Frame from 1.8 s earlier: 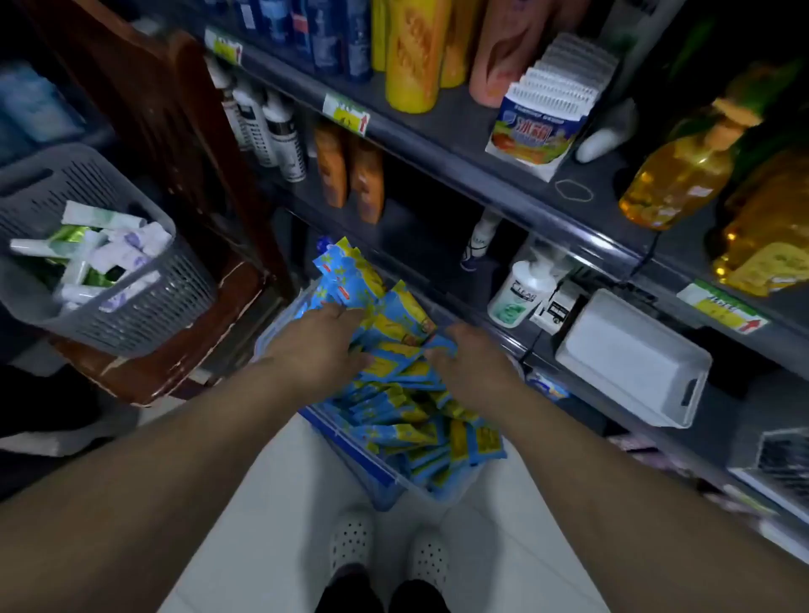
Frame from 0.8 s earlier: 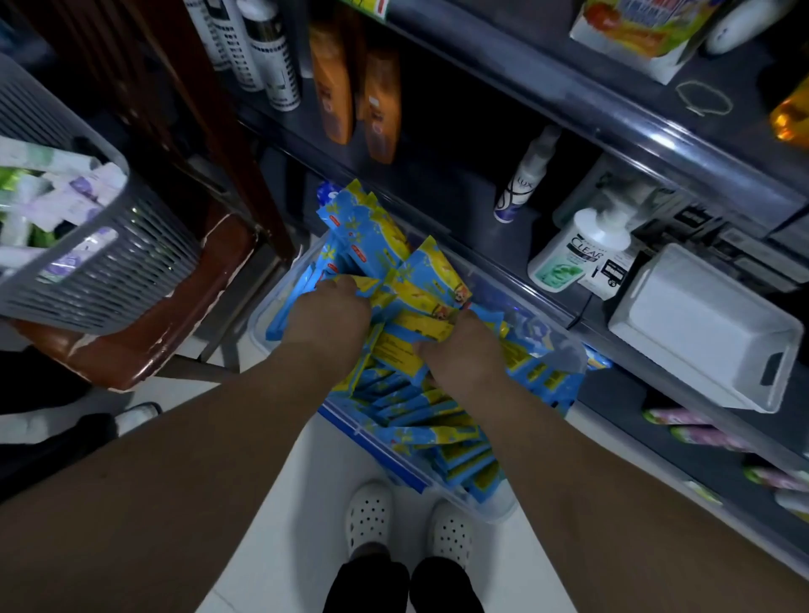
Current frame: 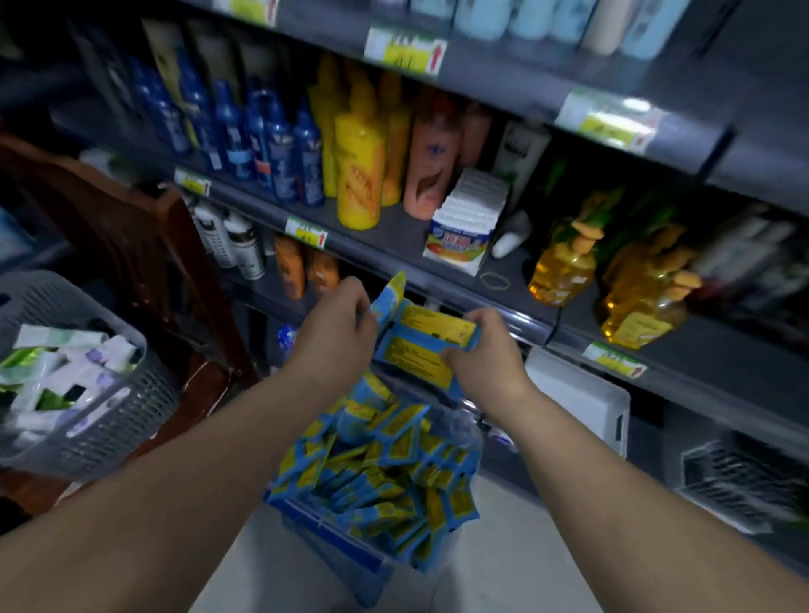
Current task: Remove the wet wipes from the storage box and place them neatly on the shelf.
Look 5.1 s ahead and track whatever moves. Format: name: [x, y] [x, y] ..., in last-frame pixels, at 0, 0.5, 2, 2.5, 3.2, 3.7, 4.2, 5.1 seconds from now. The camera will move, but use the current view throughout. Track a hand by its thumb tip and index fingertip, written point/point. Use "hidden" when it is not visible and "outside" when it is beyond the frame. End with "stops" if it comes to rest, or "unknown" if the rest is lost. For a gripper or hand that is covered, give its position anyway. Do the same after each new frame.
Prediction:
blue and yellow wet wipes pack: [387, 303] [500, 177] outside outside outside outside outside hidden
blue and yellow wet wipes pack: [423, 345] [573, 221] outside outside outside outside outside outside
left hand: [374, 305]/[364, 318] [518, 266]/[511, 257] outside outside outside [804, 25]/outside [796, 46]/[780, 11] outside
right hand: [444, 342]/[463, 316] [598, 206]/[615, 189] outside outside outside outside outside outside

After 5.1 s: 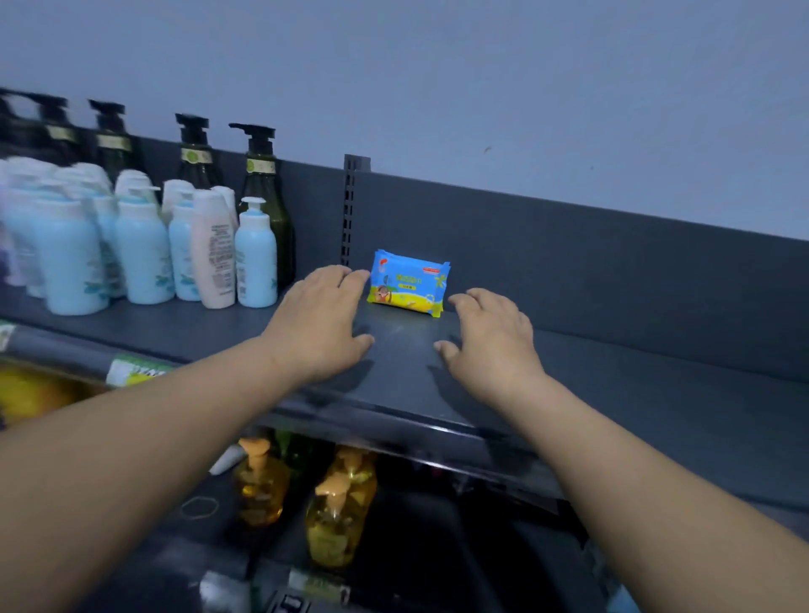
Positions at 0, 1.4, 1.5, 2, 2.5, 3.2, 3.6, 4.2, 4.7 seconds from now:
left hand: [378, 332]/[368, 262] outside outside outside outside outside outside outside outside
right hand: [435, 335]/[451, 295] outside outside outside outside outside outside outside outside

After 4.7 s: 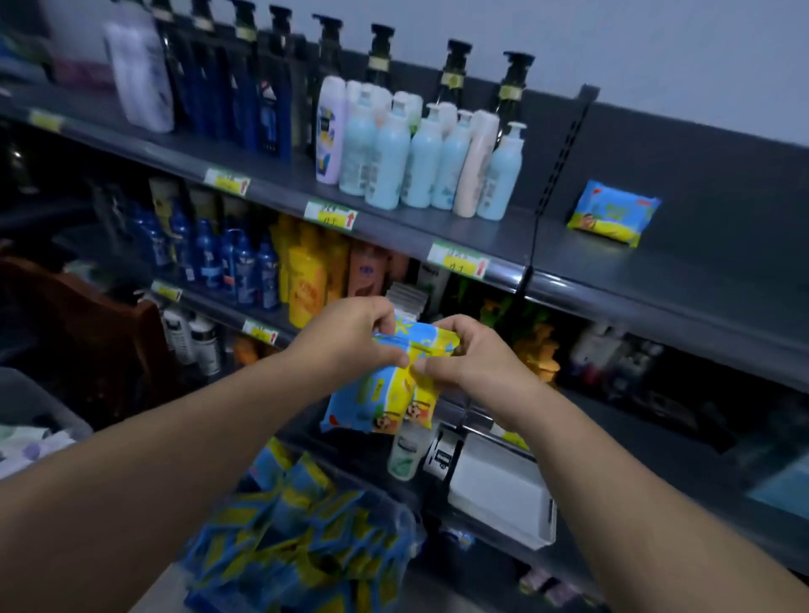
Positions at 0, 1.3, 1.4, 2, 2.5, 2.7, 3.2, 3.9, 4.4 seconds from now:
blue and yellow wet wipes pack: [423, 360] [657, 176] [657, 182] [634, 203] [625, 197] [626, 196] hidden hidden hidden
blue and yellow wet wipes pack: [369, 397] [643, 207] [643, 209] [625, 227] [617, 221] [618, 221] [627, 214] [627, 214] hidden
left hand: [412, 358]/[387, 338] [616, 199]/[618, 187] [618, 200]/[621, 187] [600, 229]/[603, 204] [594, 226]/[596, 205] [596, 227]/[578, 202] [603, 217]/[592, 167] [461, 234]/[449, 171] [315, 326]/[291, 264]
right hand: [410, 367]/[423, 342] [667, 214]/[663, 222] [674, 206]/[665, 219] [648, 240]/[646, 230] [639, 240]/[643, 227] [635, 238]/[650, 223] [638, 223]/[659, 197] [487, 234]/[494, 197] [351, 335]/[354, 295]

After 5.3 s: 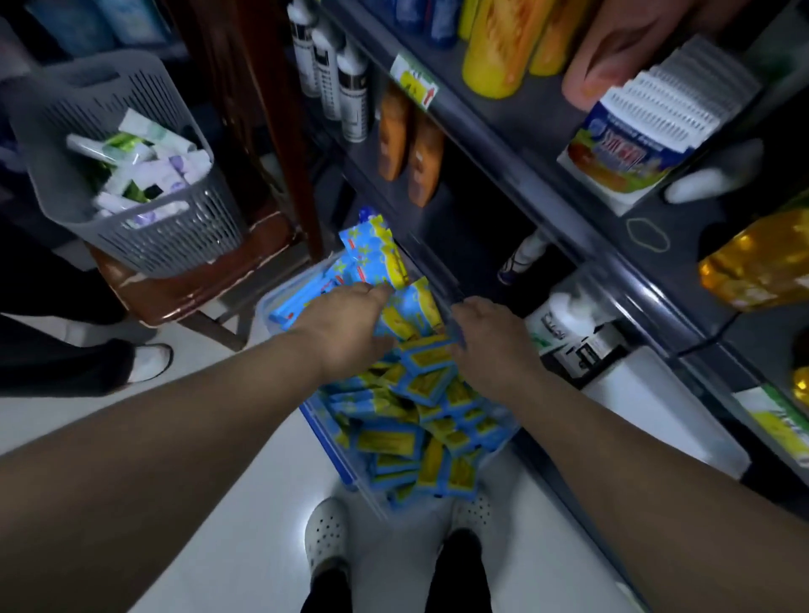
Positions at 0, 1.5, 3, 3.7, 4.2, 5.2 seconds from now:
blue and yellow wet wipes pack: hidden [456, 259] outside outside outside outside
left hand: [399, 337]/[391, 277] [434, 252]/[424, 254] unknown
right hand: [446, 338]/[452, 300] [550, 246]/[528, 225] unknown

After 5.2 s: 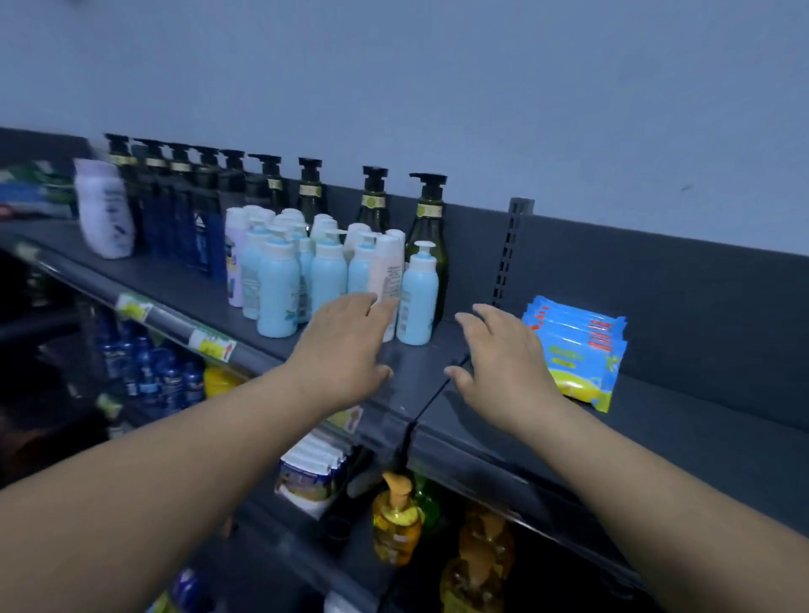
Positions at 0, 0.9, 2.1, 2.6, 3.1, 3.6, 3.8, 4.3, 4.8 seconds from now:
blue and yellow wet wipes pack: hidden hidden outside outside outside outside [81, 556] [225, 389] [408, 341]
blue and yellow wet wipes pack: hidden hidden outside outside outside [115, 576] [136, 503] [274, 340] [500, 325]
left hand: [398, 366]/[396, 291] [30, 542]/[27, 442] outside outside outside outside [32, 532]/[28, 537] [172, 349]/[171, 355] [395, 299]/[395, 304]
right hand: [442, 363]/[457, 306] [117, 542]/[144, 468] outside outside outside [124, 567]/[139, 536] [158, 498]/[147, 488] [296, 375]/[298, 338] [511, 287]/[513, 282]

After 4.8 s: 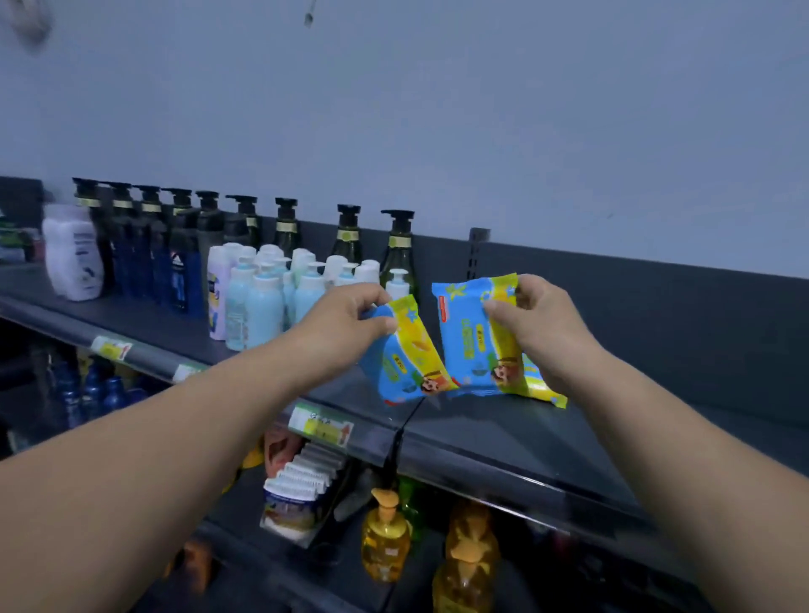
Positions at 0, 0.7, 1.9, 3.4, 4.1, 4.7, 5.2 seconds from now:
blue and yellow wet wipes pack: [404, 354] [491, 354] [529, 352] [528, 378] [535, 390] [529, 401] [529, 401]
blue and yellow wet wipes pack: [480, 335] [550, 379] [549, 416] [528, 347] [539, 359] [530, 369] [530, 369]
left hand: [392, 319]/[393, 322] [468, 333]/[493, 332] [540, 313]/[532, 272] [507, 391]/[491, 361] [523, 389]/[493, 358] [493, 375]/[468, 314] [338, 403]/[329, 326]
right hand: [487, 304]/[488, 299] [538, 350]/[519, 331] [537, 342]/[552, 343] [550, 392]/[564, 363] [555, 396]/[578, 369] [524, 372]/[538, 334] [376, 403]/[385, 352]

